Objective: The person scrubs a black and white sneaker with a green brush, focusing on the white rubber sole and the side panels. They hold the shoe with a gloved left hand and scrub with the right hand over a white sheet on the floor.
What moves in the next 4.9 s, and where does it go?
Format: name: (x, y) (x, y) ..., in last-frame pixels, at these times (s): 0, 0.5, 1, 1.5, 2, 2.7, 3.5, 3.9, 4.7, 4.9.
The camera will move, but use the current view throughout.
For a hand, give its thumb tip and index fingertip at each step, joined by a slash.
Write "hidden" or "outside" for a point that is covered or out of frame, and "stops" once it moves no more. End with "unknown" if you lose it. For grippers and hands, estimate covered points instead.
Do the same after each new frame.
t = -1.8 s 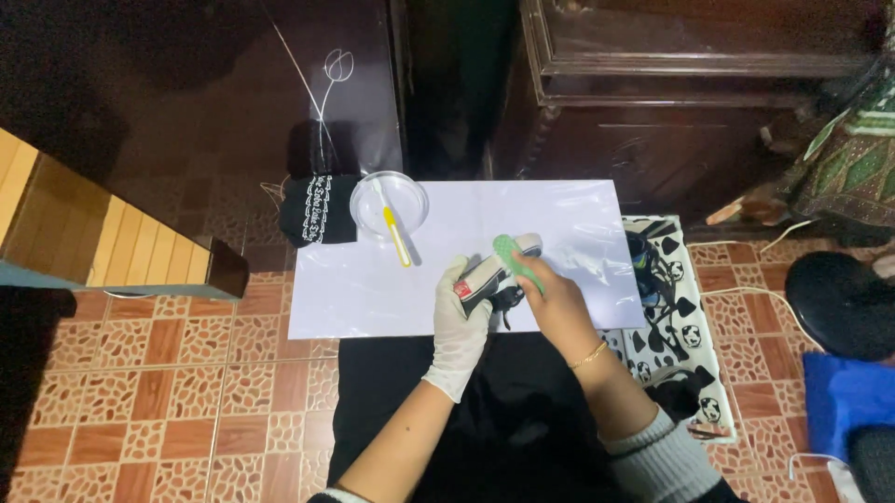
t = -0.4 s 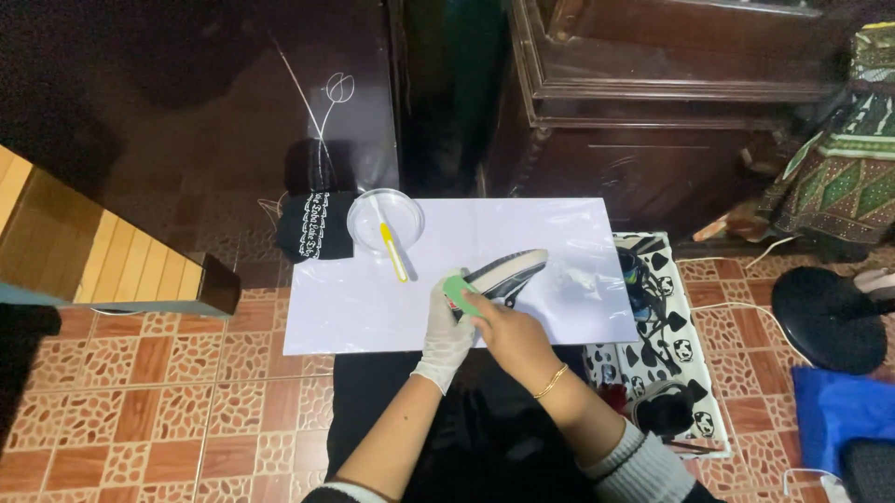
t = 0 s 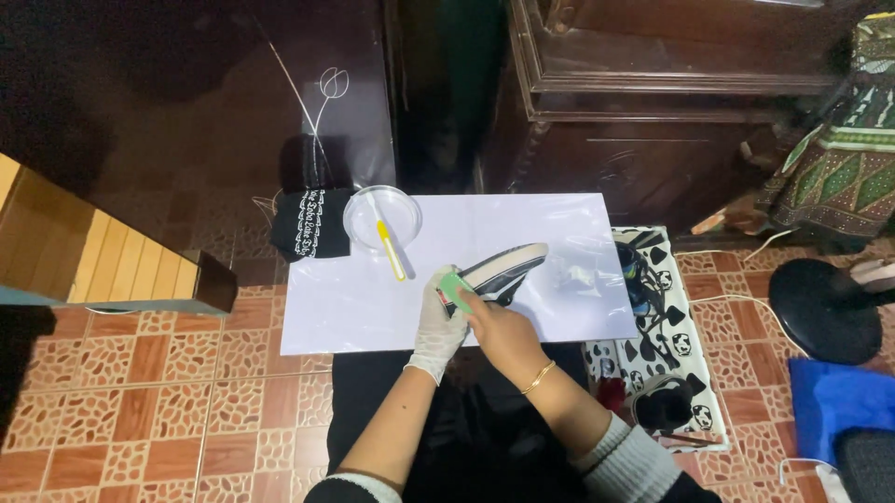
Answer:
green scrub brush: (457, 292) (450, 297) (456, 290) (465, 292) (457, 293) (506, 272) (457, 295) (475, 284) (543, 259) (491, 283)
right hand: (471, 316)/(464, 294) (463, 323)/(458, 300) (470, 314)/(462, 287) (477, 319)/(470, 290) (468, 319)/(459, 292) (511, 294)/(507, 264) (476, 317)/(468, 290) (486, 312)/(481, 281) (544, 269)/(544, 247) (497, 306)/(493, 278)

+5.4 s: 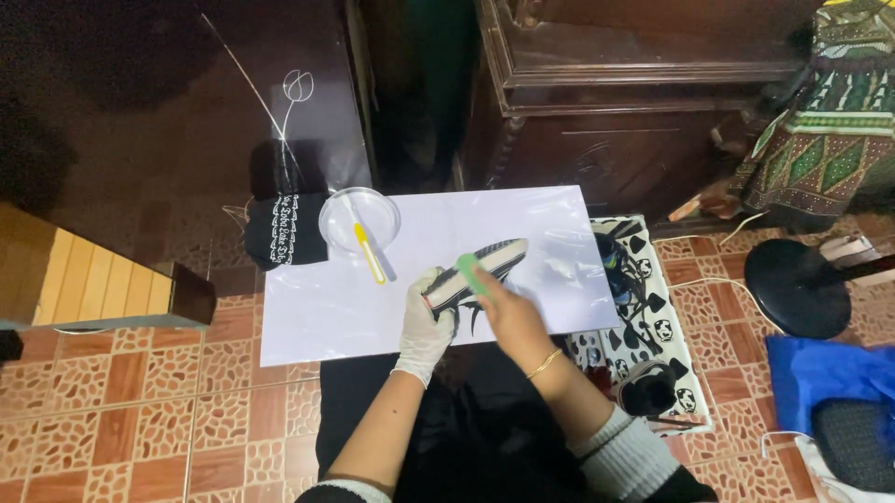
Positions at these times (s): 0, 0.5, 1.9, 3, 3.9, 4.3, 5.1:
green scrub brush: (474, 275) (465, 278) (498, 260) (463, 286) (498, 265) (519, 254) (451, 294)
right hand: (481, 299)/(477, 267) (472, 303)/(467, 272) (506, 281)/(500, 251) (474, 312)/(467, 278) (503, 287)/(501, 254) (519, 267)/(521, 237) (461, 315)/(453, 290)

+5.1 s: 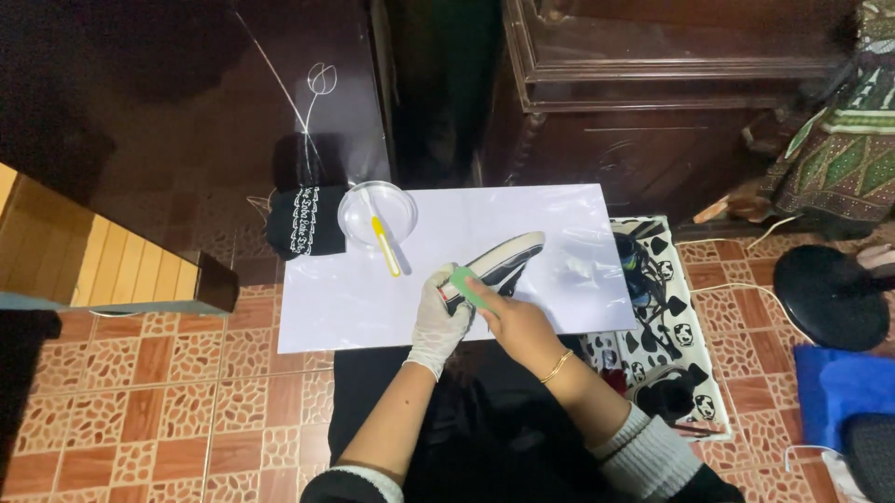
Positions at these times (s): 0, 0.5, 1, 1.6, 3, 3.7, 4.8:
black and white sneaker: (494, 268) (490, 272) (487, 275) (491, 276) (487, 263) (488, 261) (479, 255)
green scrub brush: (470, 288) (492, 269) (516, 256) (543, 252) (476, 283) (469, 273) (512, 260)
left hand: (467, 304)/(448, 270) (467, 302)/(449, 269) (464, 305)/(449, 270) (466, 307)/(452, 272) (463, 299)/(442, 270) (469, 301)/(449, 271) (482, 275)/(502, 252)
right hand: (479, 309)/(472, 284) (501, 294)/(493, 258) (522, 279)/(520, 246) (544, 263)/(546, 235) (486, 307)/(477, 273) (482, 297)/(471, 269) (518, 284)/(514, 252)

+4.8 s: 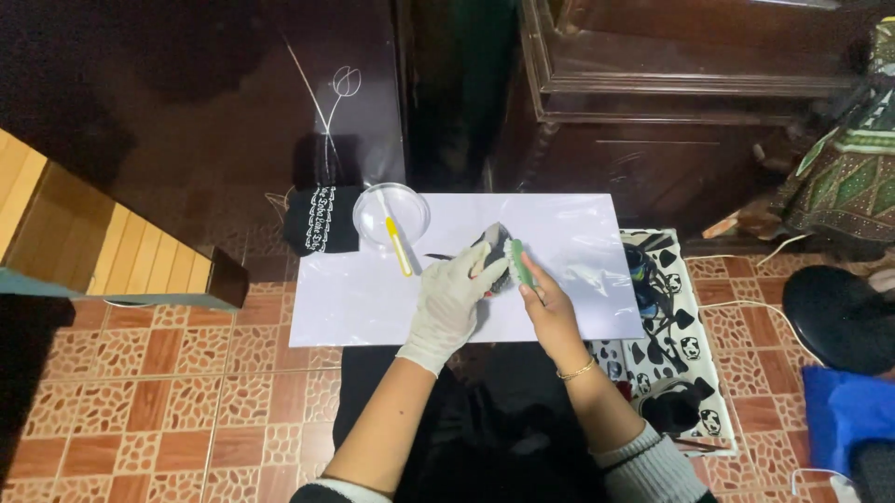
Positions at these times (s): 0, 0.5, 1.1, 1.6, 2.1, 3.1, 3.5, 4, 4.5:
black and white sneaker: (488, 257) (489, 271) (498, 266) (504, 268) (498, 267) (497, 267) (489, 274) (479, 275) (475, 272)
green scrub brush: (520, 264) (510, 281) (484, 299) (482, 306) (481, 297) (468, 298) (537, 237) (434, 210) (403, 208)
left hand: (490, 278)/(511, 255) (488, 306)/(451, 263) (486, 317)/(459, 263) (479, 320)/(461, 265) (482, 319)/(453, 262) (483, 327)/(453, 265) (486, 327)/(459, 270) (482, 322)/(458, 269) (472, 317)/(455, 264)
right hand: (526, 288)/(523, 256) (514, 298)/(510, 265) (498, 320)/(483, 293) (496, 329)/(483, 301) (493, 316)/(483, 288) (486, 317)/(473, 290) (538, 251)/(541, 228) (453, 225)/(444, 209) (426, 215)/(420, 209)

